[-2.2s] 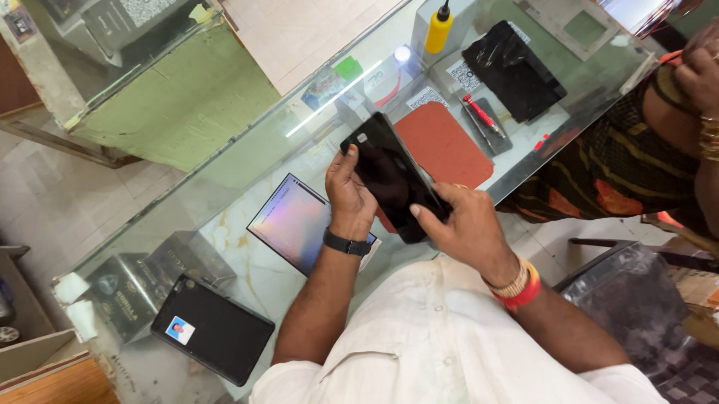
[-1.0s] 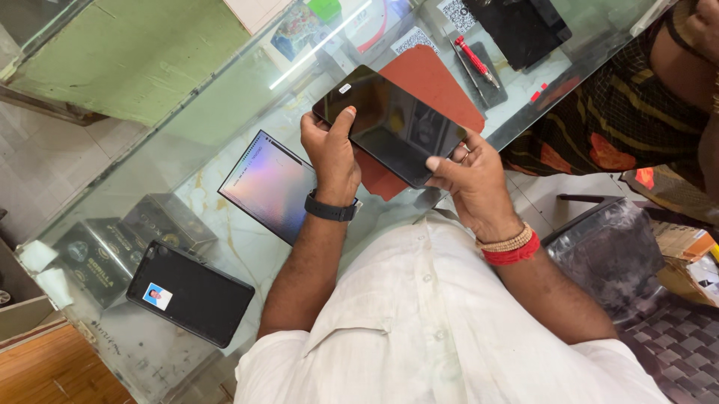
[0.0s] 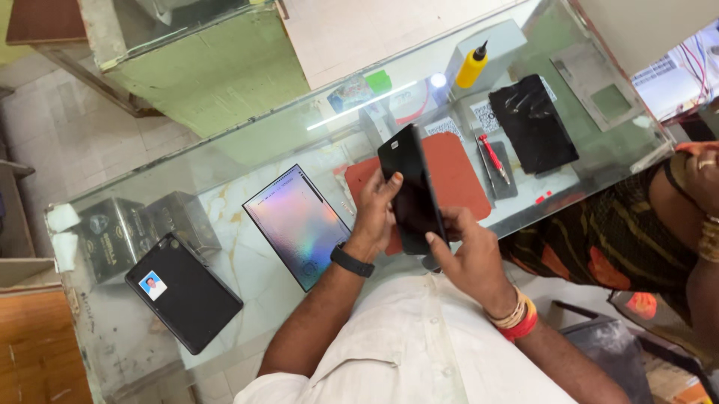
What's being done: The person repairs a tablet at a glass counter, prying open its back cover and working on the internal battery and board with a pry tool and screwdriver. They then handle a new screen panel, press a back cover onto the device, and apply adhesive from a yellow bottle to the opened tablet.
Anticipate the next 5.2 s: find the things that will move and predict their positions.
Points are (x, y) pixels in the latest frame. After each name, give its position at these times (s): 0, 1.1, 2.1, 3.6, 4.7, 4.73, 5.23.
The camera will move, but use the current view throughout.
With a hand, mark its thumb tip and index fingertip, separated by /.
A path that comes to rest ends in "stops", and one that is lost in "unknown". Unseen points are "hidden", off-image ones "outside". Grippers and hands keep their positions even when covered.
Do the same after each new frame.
black tablet body with battery: (416, 191) (429, 181) (467, 167) (433, 181) stops
screen panel with orange flex cable: (410, 191) (399, 198) (297, 240) (298, 223) (292, 221) stops
left hand: (398, 175)/(404, 165) (368, 180)/(407, 167) (240, 253)/(290, 193) (282, 224)/(247, 217) (276, 236)/(243, 224) (276, 236)/(243, 223) (330, 207)/(320, 198)
right hand: (432, 237)/(440, 215) (458, 207)/(434, 174) (493, 179)/(477, 162) (419, 204)/(417, 184) (351, 258)/(340, 230) (354, 254)/(346, 229) (502, 218)/(502, 223)

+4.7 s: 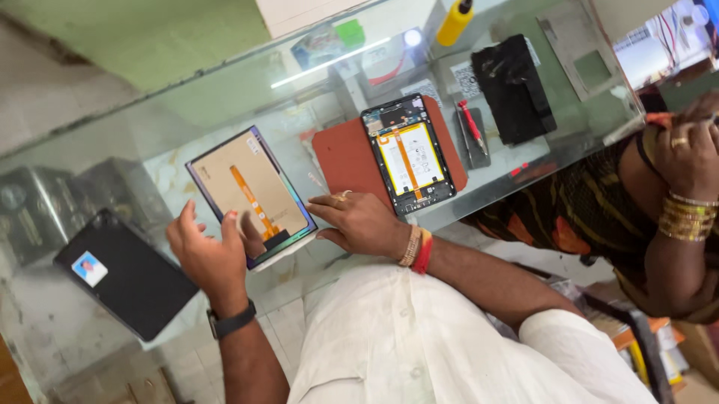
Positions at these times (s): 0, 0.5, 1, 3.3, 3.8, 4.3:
left hand: (233, 213)/(192, 200) (295, 183)/(282, 172) (407, 162)/(406, 153) (421, 191)/(415, 185) (408, 209)/(400, 201) (407, 204)/(409, 194)
right hand: (323, 234)/(313, 207) (481, 195)/(481, 199) (520, 170)/(524, 162) unknown

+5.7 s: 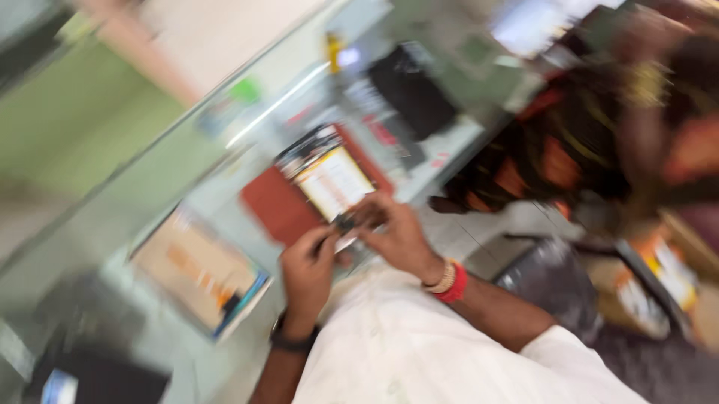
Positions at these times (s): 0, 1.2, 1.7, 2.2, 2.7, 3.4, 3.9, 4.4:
small yellow and black glue tube: (344, 223) (370, 243) (378, 231) (370, 238) (375, 247) (367, 233) (353, 226) (342, 220)
left hand: (333, 238)/(338, 232) (363, 251)/(367, 249) (376, 250)/(373, 258) (361, 244)/(363, 246) (336, 248)/(339, 236) (344, 248)/(334, 240) (350, 241)/(350, 233) (338, 231)/(342, 226)
right hand: (354, 232)/(353, 210) (391, 252)/(389, 247) (380, 239)/(388, 234) (370, 243)/(373, 241) (381, 230)/(373, 233) (362, 238)/(362, 233) (359, 233)/(365, 216) (358, 221)/(355, 207)

